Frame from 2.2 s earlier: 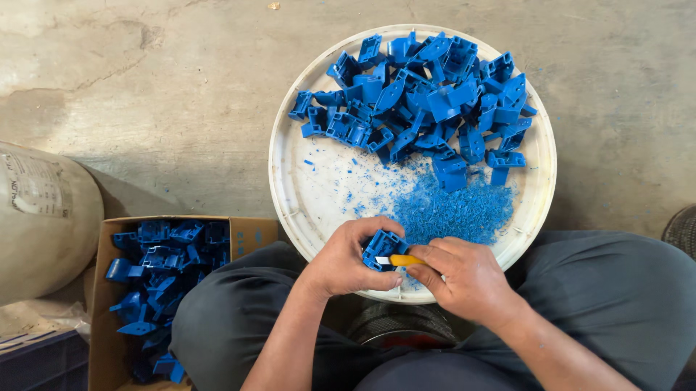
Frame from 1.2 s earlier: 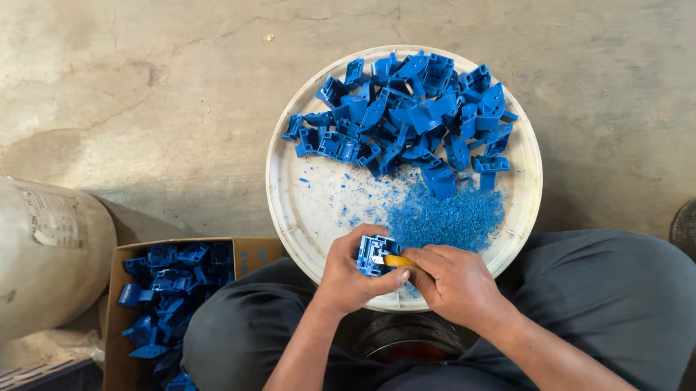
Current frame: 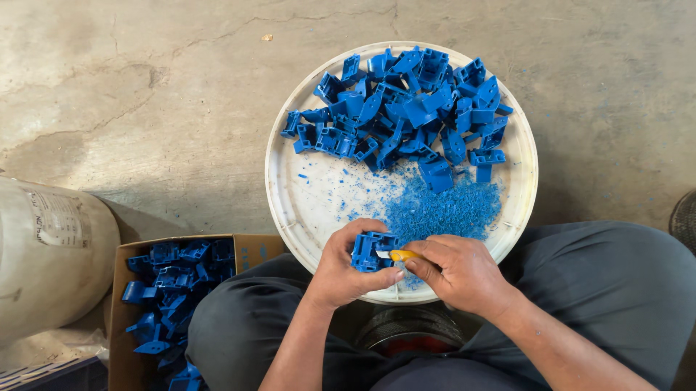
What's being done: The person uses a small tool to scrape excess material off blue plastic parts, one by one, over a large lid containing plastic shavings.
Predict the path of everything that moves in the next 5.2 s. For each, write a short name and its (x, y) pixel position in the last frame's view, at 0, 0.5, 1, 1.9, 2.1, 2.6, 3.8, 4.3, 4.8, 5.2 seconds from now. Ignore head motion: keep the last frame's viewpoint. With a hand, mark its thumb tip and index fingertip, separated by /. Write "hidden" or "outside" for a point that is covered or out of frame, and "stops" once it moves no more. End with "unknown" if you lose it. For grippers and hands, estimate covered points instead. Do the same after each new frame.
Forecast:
left hand: (399, 275)/(388, 238) (399, 274)/(386, 239) (396, 267)/(383, 235) (390, 264)/(390, 237) (390, 264)/(388, 236) (398, 269)/(385, 236) (404, 264)/(386, 235) stops
right hand: (407, 263)/(406, 252) (404, 263)/(406, 250) (408, 255)/(403, 249) (407, 255)/(412, 254) (407, 255)/(409, 254) (402, 260)/(399, 233) (407, 260)/(407, 262) (409, 255)/(409, 247) (410, 259)/(402, 244) (411, 254)/(403, 238)

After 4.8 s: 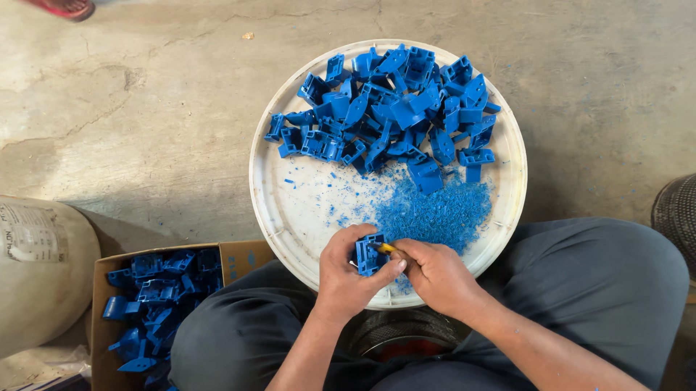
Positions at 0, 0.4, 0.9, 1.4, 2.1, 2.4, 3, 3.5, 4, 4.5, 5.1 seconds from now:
yellow utility knife: (386, 248) (390, 247) (389, 253) (390, 256) (387, 262) (385, 267) (392, 267) (388, 269) (386, 264) (386, 273) (387, 261)
left hand: (400, 265)/(375, 233) (397, 265)/(374, 232) (394, 271)/(376, 238) (394, 273)/(379, 242) (388, 277)/(377, 243) (386, 285)/(383, 250) (385, 288)/(384, 252) (392, 282)/(380, 247) (389, 284)/(377, 246) (388, 290)/(383, 252) (395, 280)/(378, 244)
right hand: (400, 260)/(391, 246) (401, 256)/(392, 240) (398, 265)/(391, 244) (396, 266)/(392, 245) (396, 267)/(398, 269) (393, 272)/(395, 275) (395, 278)/(396, 259) (393, 279)/(388, 264) (393, 270)/(394, 260) (393, 281)/(392, 271) (395, 267)/(393, 259)

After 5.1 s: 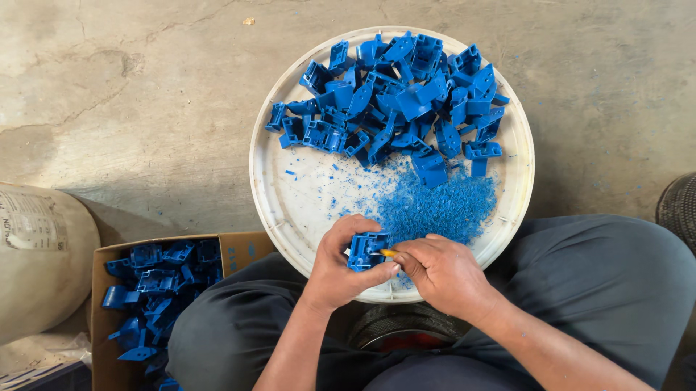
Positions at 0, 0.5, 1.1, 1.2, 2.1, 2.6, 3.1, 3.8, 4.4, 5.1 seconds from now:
yellow utility knife: (388, 253) (388, 257) (389, 257) (390, 257) (390, 260) (389, 259) (389, 263) (472, 245) (480, 228) (473, 225)
blue plastic part: (368, 251) (368, 252) (369, 251) (370, 253) (370, 253) (374, 255) (375, 255) (391, 266) (452, 252) (439, 246)
left hand: (396, 272)/(380, 236) (393, 275)/(381, 238) (391, 276)/(383, 238) (392, 277)/(384, 239) (395, 283)/(385, 241) (398, 284)/(389, 242) (399, 286)/(391, 244) (407, 289)/(386, 246) (476, 280)/(454, 251) (466, 277)/(437, 234)
right hand: (396, 259)/(394, 251) (398, 262)/(398, 255) (397, 262)/(399, 258) (398, 261)/(399, 258) (398, 263)/(401, 261) (396, 259)/(409, 267) (399, 263)/(410, 269) (464, 260)/(454, 257) (474, 245)/(465, 243) (485, 240)/(461, 231)

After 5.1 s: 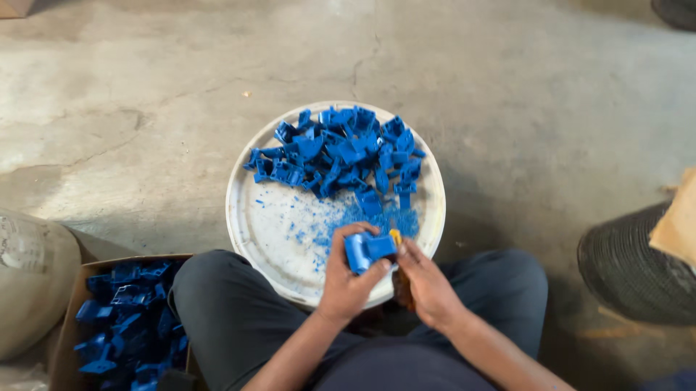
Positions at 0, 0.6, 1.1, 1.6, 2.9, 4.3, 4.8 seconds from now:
yellow utility knife: (396, 238) (381, 251) (380, 268) (386, 242) (377, 252) (430, 255) (440, 274)
blue plastic part: (369, 251) (345, 256) (338, 248) (327, 238) (341, 254) (113, 306) (164, 307)
left hand: (385, 270)/(366, 238) (353, 268)/(345, 241) (348, 259)/(338, 233) (345, 247)/(347, 231) (343, 235)/(365, 244) (142, 293)/(127, 295) (349, 180)/(356, 197)
right hand: (404, 249)/(388, 244) (380, 252)/(383, 250) (382, 269)/(387, 272) (379, 249)/(378, 242) (355, 257)/(382, 261) (412, 250)/(407, 241) (430, 281)/(424, 275)

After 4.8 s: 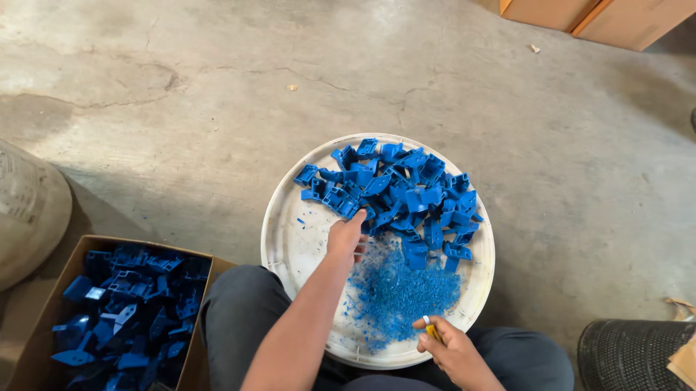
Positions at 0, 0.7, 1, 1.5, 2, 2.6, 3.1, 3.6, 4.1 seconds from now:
yellow utility knife: (433, 331) (429, 305) (428, 298) (428, 287) (443, 286) (417, 294) (394, 301) stops
blue plastic part: (364, 215) (393, 290) (394, 294) (381, 288) (373, 269) (369, 286) (377, 297) stops
left hand: (363, 211)/(361, 228) (374, 294)/(380, 281) (386, 298)/(389, 285) (390, 297)/(389, 286) (378, 276)/(378, 262) (372, 265)/(378, 263) (388, 271)/(388, 267) stops
right hand: (423, 337)/(415, 327) (417, 313)/(414, 292) (407, 299)/(408, 284) (409, 290)/(414, 286) (425, 286)/(428, 281) (402, 299)/(394, 291) (367, 335)/(389, 302) (367, 332)/(393, 307) (364, 331)/(393, 306)

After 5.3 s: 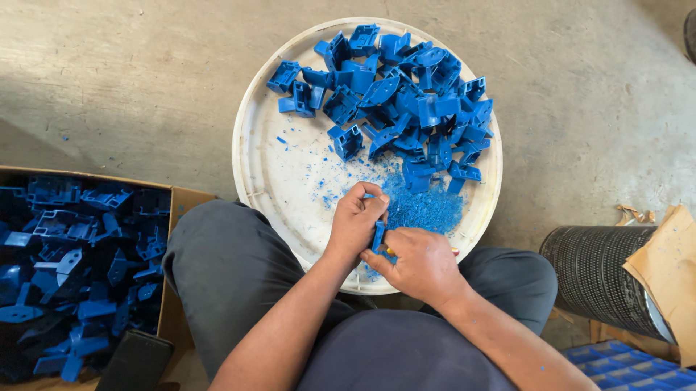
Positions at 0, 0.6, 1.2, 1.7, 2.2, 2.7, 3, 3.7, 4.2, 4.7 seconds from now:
yellow utility knife: (389, 250) (391, 241) (393, 249) (391, 248) (396, 246) (415, 224) (413, 224) (408, 230) (405, 232) (403, 242)
blue plastic part: (378, 235) (379, 236) (381, 236) (379, 235) (379, 231) (389, 221) (389, 221) (390, 227) stops
left hand: (385, 199)/(383, 198) (387, 201)/(384, 200) (386, 201)/(383, 201) (386, 200)/(383, 198) (381, 197)/(378, 195) (381, 194)/(387, 218) (381, 194)/(384, 218) (384, 198)/(383, 223) stops
right hand: (363, 260)/(394, 253) (363, 261)/(393, 242) (362, 261)/(397, 253) (362, 259)/(398, 255) (369, 254)/(393, 250) (380, 247)/(409, 227) (377, 247)/(412, 228) (375, 253)/(410, 237) (373, 254)/(408, 239) (378, 251)/(410, 251)

